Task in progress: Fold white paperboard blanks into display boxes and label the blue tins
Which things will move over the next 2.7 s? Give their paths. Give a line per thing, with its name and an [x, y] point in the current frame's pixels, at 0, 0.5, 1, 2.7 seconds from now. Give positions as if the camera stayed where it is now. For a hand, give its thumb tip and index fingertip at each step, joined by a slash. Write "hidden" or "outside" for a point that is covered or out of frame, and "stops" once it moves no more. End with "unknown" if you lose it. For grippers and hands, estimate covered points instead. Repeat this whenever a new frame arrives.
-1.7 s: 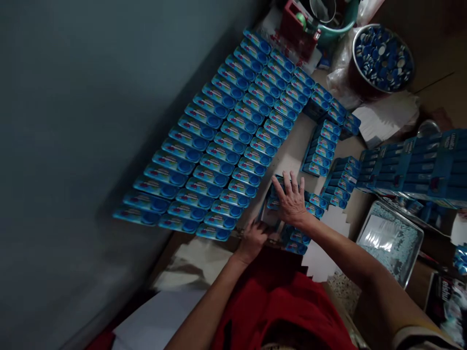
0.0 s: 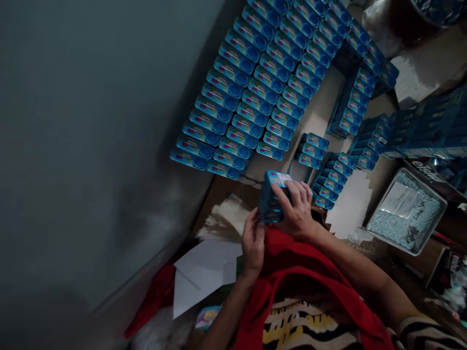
blue paperboard display box: [306, 162] [306, 162] [307, 166] [323, 161]
bunch of blue tins: [276, 196] [303, 183] [303, 177] [310, 177]
left hand: [261, 221]/[259, 206] [295, 204]/[287, 187] [293, 190]/[287, 180] [354, 170]/[364, 150]
right hand: [272, 209]/[271, 182] [298, 195]/[296, 183] [293, 189]/[298, 165] [382, 114]/[376, 129]

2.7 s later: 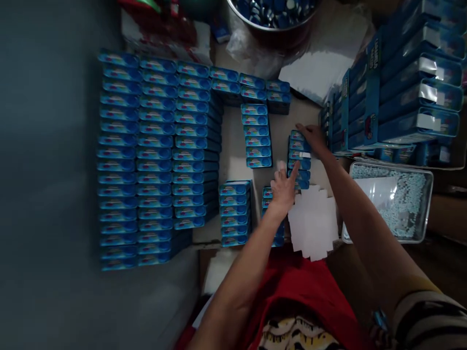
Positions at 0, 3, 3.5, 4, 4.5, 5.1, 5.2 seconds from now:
display box of blue tins: [256, 135] [237, 128] [287, 126] [306, 141] stops
display box of blue tins: [271, 214] [271, 214] [271, 214] [271, 214] [267, 211] [240, 200] [242, 173]
display box of blue tins: [299, 160] [287, 159] stops
left hand: [299, 190]/[299, 166] [229, 132]/[233, 139] [274, 103]/[266, 99] unknown

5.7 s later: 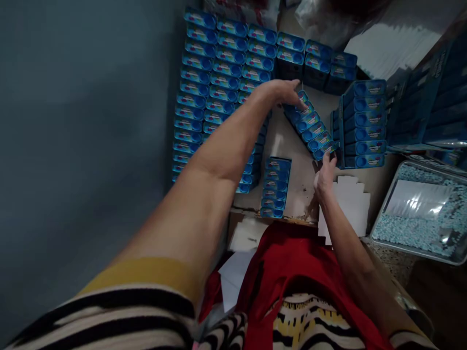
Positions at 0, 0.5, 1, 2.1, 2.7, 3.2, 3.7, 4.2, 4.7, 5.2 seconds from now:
blue paperboard display box: [275, 188] [277, 192] [288, 201] [272, 190] stops
display box of blue tins: [309, 124] [302, 135] stops
holographic sticker sheet: [417, 200] [417, 200] [417, 200] [417, 200] [412, 201] [398, 211] [357, 211] [353, 217] [354, 211] [355, 204]
left hand: [305, 111]/[296, 85] [291, 180]/[287, 164] [276, 203]/[277, 203] [320, 158]/[314, 147] [408, 189]/[404, 183] [399, 193]/[390, 196] [347, 195]/[344, 198] [342, 197]/[342, 200] [339, 194]/[342, 196] [337, 164]/[348, 167]

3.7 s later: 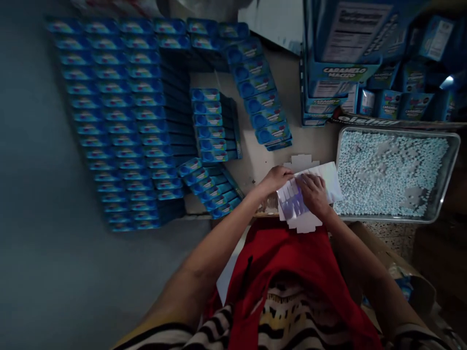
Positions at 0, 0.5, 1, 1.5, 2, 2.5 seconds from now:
holographic sticker sheet: [308, 191] [303, 198] [300, 191] [292, 182] stops
silver sticker strip: hidden hidden hidden [243, 151] [222, 113] [214, 42]
left hand: [294, 177]/[295, 181] [290, 180]/[292, 183] [284, 177]/[290, 178] [218, 141]/[257, 144] [209, 112]/[228, 123] [209, 49]/[202, 49]
right hand: [301, 188]/[295, 179] [297, 184]/[291, 178] [294, 186]/[296, 188] [230, 152]/[260, 155] [212, 98]/[240, 109] unknown

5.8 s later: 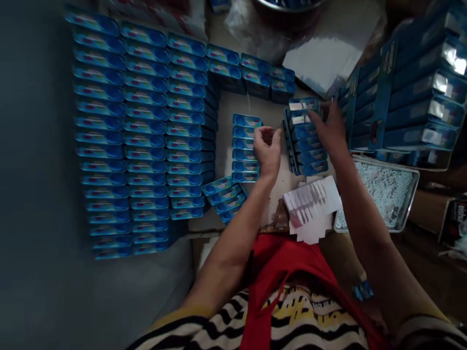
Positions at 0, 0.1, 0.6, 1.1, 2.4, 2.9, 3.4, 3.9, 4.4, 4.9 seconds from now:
silver sticker strip: hidden hidden hidden hidden [312, 193] [303, 146] [301, 132] stops
silver sticker strip: hidden hidden hidden hidden hidden [321, 166] [317, 149] [317, 154] [318, 159] [303, 161]
left hand: [281, 134]/[275, 138] [282, 163]/[280, 164] [300, 195]/[297, 187] [300, 188]/[300, 190] [311, 194]/[304, 193] [297, 147]/[294, 148] [293, 134]/[293, 136] [299, 134]/[283, 131] [306, 143]/[306, 155] [297, 158]/[290, 161]

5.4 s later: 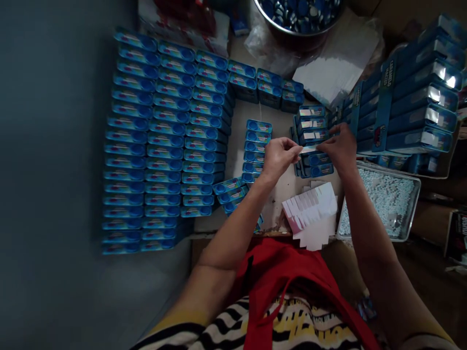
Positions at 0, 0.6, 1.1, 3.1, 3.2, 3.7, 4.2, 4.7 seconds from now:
silver sticker strip: hidden hidden hidden [321, 179] [317, 168] [313, 161] stops
silver sticker strip: hidden hidden hidden [331, 196] [328, 184] [323, 176] [332, 175] [325, 183]
left hand: [303, 148]/[300, 150] [303, 152]/[291, 154] [312, 193]/[314, 190] [314, 176]/[308, 178] [311, 165]/[306, 167] [307, 158]/[304, 160] [301, 157]/[291, 160] [323, 186]/[314, 189]
right hand: [316, 141]/[327, 130] [320, 141]/[324, 140] [336, 192]/[332, 193] [326, 174]/[328, 179] [324, 162]/[326, 167] [321, 155]/[323, 160] [327, 153]/[337, 158] [325, 166]/[333, 165]

